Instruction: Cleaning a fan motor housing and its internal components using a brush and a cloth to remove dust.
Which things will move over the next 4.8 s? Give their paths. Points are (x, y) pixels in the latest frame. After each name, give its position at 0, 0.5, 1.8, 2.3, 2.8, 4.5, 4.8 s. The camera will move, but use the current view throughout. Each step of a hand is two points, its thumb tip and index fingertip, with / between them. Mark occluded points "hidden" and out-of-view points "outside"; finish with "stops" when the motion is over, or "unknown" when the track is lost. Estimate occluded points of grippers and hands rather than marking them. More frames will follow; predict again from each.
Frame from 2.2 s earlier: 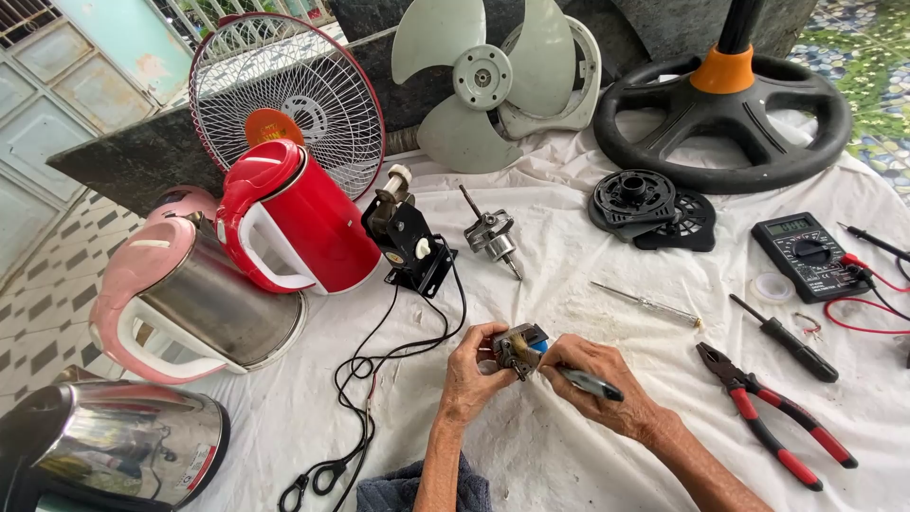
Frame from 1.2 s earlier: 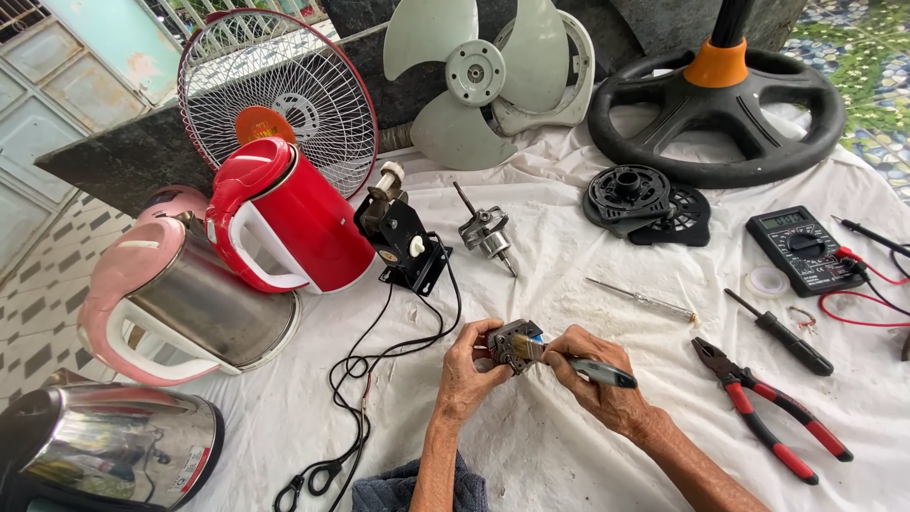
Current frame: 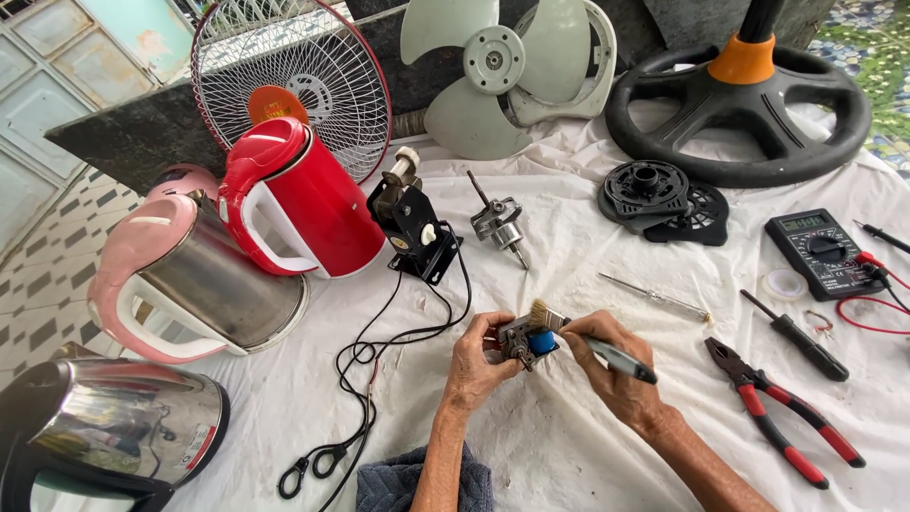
small metal motor with blue coil: (526, 340) (525, 340) (523, 336) (523, 336) (522, 336) (513, 326) (527, 325)
paintbrush with grey handle: (591, 343) (585, 352) (581, 357) (573, 370) (582, 361) (613, 324) (622, 314)
left hand: (520, 363)/(513, 321) (521, 361)/(512, 321) (521, 359)/(511, 317) (522, 356)/(511, 317) (521, 356)/(511, 318) (516, 345)/(508, 314) (531, 359)/(504, 303)
right hand: (569, 337)/(565, 335) (561, 344)/(563, 346) (560, 348)/(564, 360) (550, 359)/(551, 366) (558, 351)/(563, 358) (602, 304)/(589, 320) (606, 307)/(594, 320)

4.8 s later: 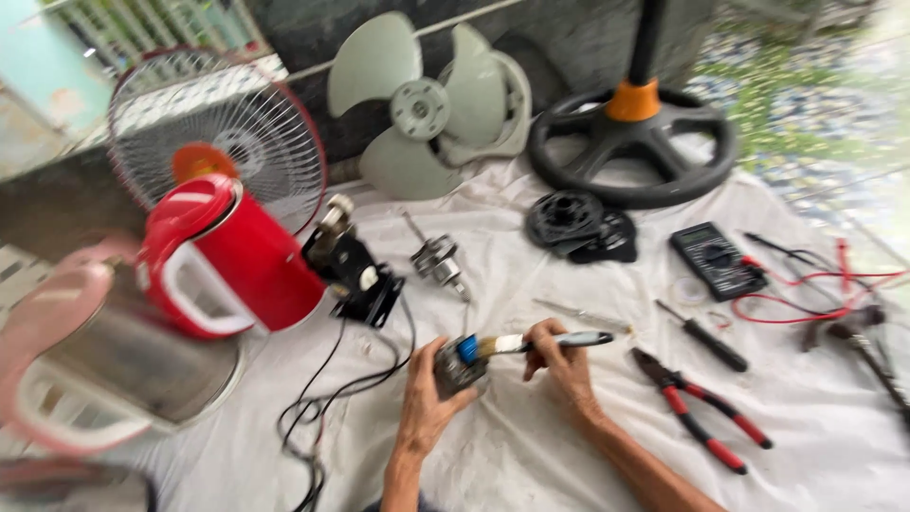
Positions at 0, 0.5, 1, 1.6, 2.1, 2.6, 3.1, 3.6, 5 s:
small metal motor with blue coil: (459, 364) (448, 369) (450, 393) (464, 382) (460, 371) (456, 367) (457, 369) (461, 379) (446, 365)
paintbrush with grey handle: (543, 341) (530, 346) (528, 352) (537, 344) (544, 338) (541, 340) (531, 348) (536, 355) (537, 346)
left hand: (467, 398)/(435, 346) (458, 393)/(425, 355) (457, 387)/(445, 373) (454, 387)/(442, 367) (442, 373)/(439, 369) (457, 390)/(438, 367) (456, 388)/(440, 368) (462, 396)/(440, 364) (449, 377)/(432, 361)

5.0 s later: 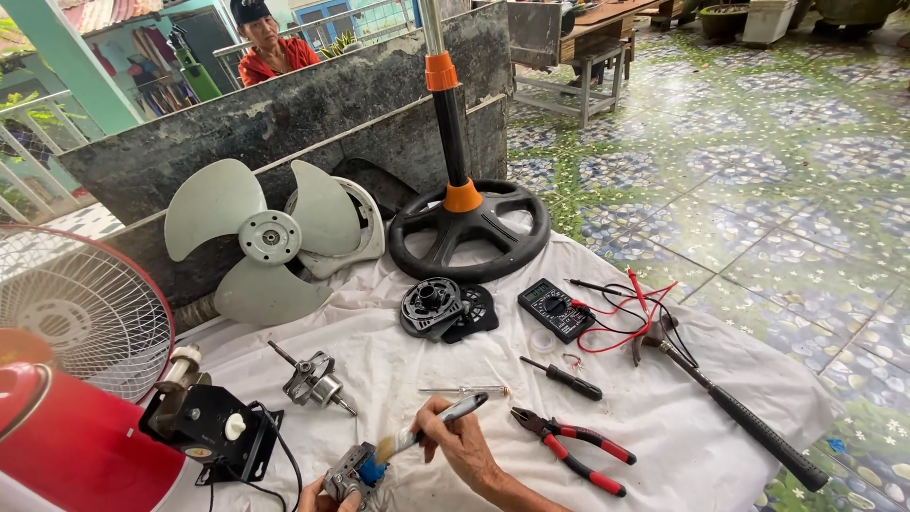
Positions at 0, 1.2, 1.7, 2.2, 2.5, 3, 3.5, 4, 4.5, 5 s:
paintbrush with grey handle: (432, 424) (422, 451) (401, 502) (424, 459) (422, 441) (426, 444) (429, 439) (437, 420) (438, 422) (446, 417)
left hand: (360, 487)/(340, 474) (362, 483)/(340, 475) (361, 484)/(342, 478) (364, 484)/(342, 474) (365, 483)/(341, 471) (367, 483)/(342, 470) (365, 483)/(343, 474) (377, 502)/(332, 454) (378, 499)/(336, 456) (380, 492)/(335, 458)
right hand: (415, 420)/(413, 441) (398, 467)/(391, 468) (385, 496)/(371, 504) (405, 450)/(396, 456) (403, 441)/(396, 442) (406, 432)/(402, 438) (409, 436)/(409, 445) (422, 415)/(417, 430) (424, 416)/(418, 432) (432, 404)/(426, 417)

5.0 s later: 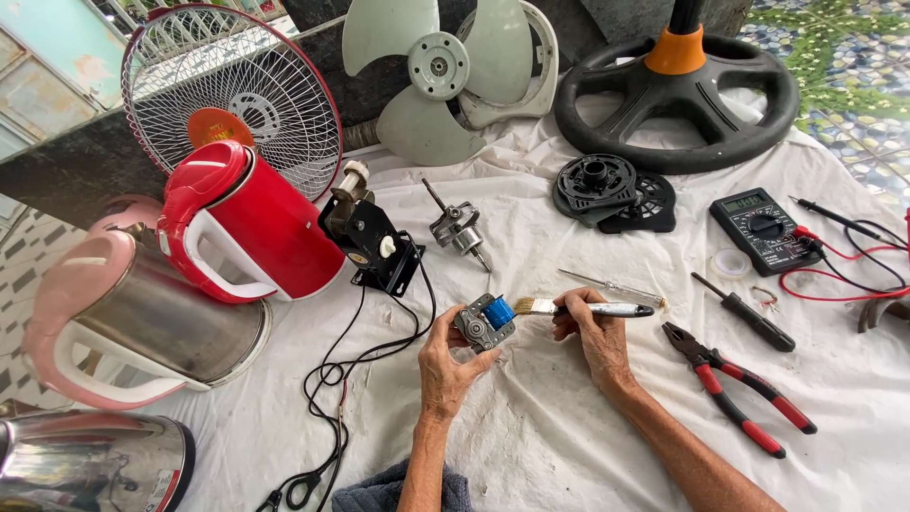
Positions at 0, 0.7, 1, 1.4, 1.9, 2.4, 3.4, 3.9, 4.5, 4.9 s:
small metal motor with blue coil: (485, 323) (482, 325) (486, 323) (499, 333) stops
paintbrush with grey handle: (582, 309) (569, 318) (571, 316) (567, 320) (561, 329) (573, 327) (581, 304) (568, 337) (590, 326) (580, 328)
left hand: (500, 353)/(463, 308) (496, 342)/(468, 322) (500, 343)/(467, 322) (516, 353)/(476, 320) (514, 365)/(474, 313) (514, 366)/(476, 315) (511, 362)/(475, 320) stops
right hand: (571, 292)/(559, 301) (552, 302)/(544, 315) (559, 302)/(553, 312) (547, 313)/(539, 309) (541, 320)/(529, 322) (549, 319)/(540, 317) (556, 304)/(549, 296) (541, 334)/(535, 337) (569, 316)/(562, 324) (558, 319)/(552, 323)

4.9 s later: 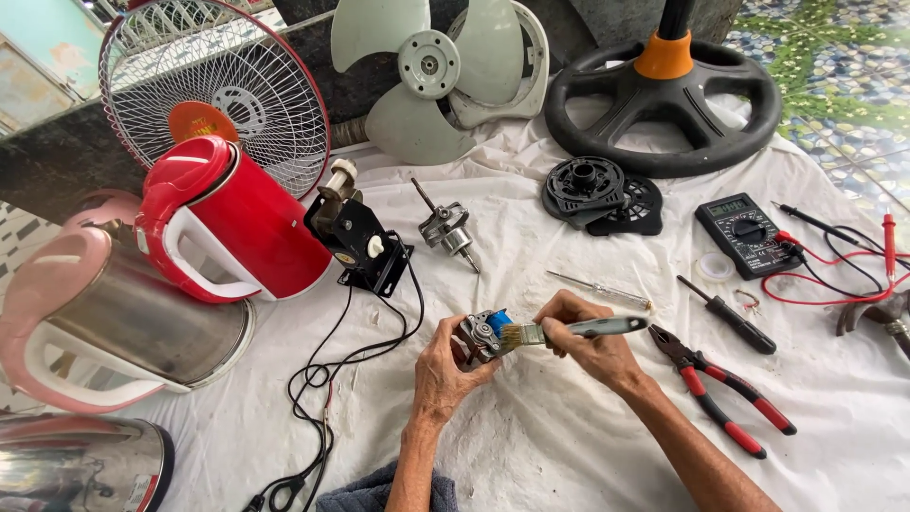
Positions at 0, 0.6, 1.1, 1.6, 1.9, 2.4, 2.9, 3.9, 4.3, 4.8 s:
paintbrush with grey handle: (573, 330) (569, 329) (563, 337) (578, 321) (556, 344) (564, 337) (561, 340) (578, 321) stops
right hand: (551, 321)/(545, 325) (544, 313)/(542, 315) (542, 319)/(542, 325) (541, 317)/(538, 314) (527, 334)/(520, 336) (545, 335)/(534, 334) (534, 340)/(528, 340) (559, 312)/(551, 316) (554, 302)/(551, 304) (554, 302)/(552, 304)

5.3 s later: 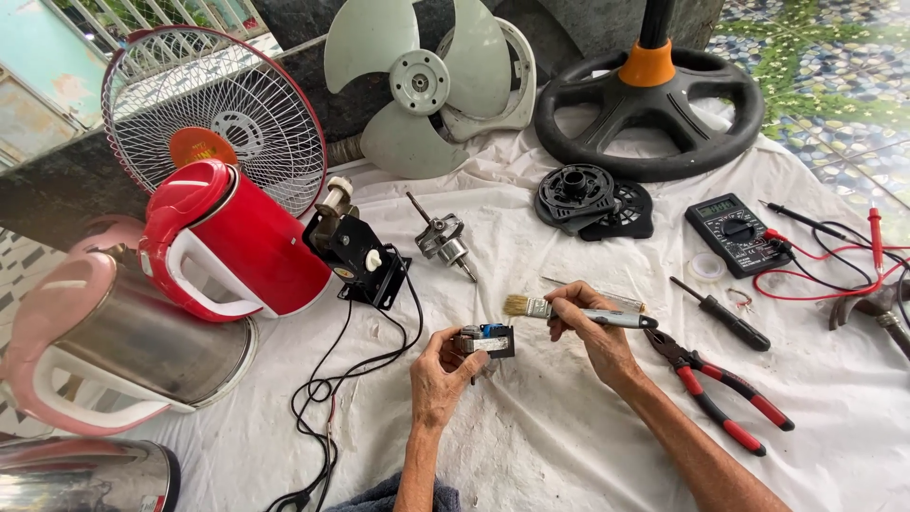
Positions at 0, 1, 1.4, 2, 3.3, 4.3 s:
small metal motor with blue coil: (488, 341) (485, 349) (488, 348) (481, 339) (469, 342) (466, 339)
paintbrush with grey handle: (579, 313) (564, 331) (566, 330) (554, 344) (538, 369) (549, 352)
left hand: (483, 355)/(464, 331) (496, 376)/(477, 335) (486, 380)/(479, 339) (487, 363)/(471, 335) (461, 344)/(466, 341) (446, 335)/(455, 349)
right hand: (550, 309)/(543, 308) (543, 322)/(537, 326) (544, 322)/(537, 326) (531, 327)/(526, 336) (512, 360)/(507, 354) (525, 341)/(518, 339)

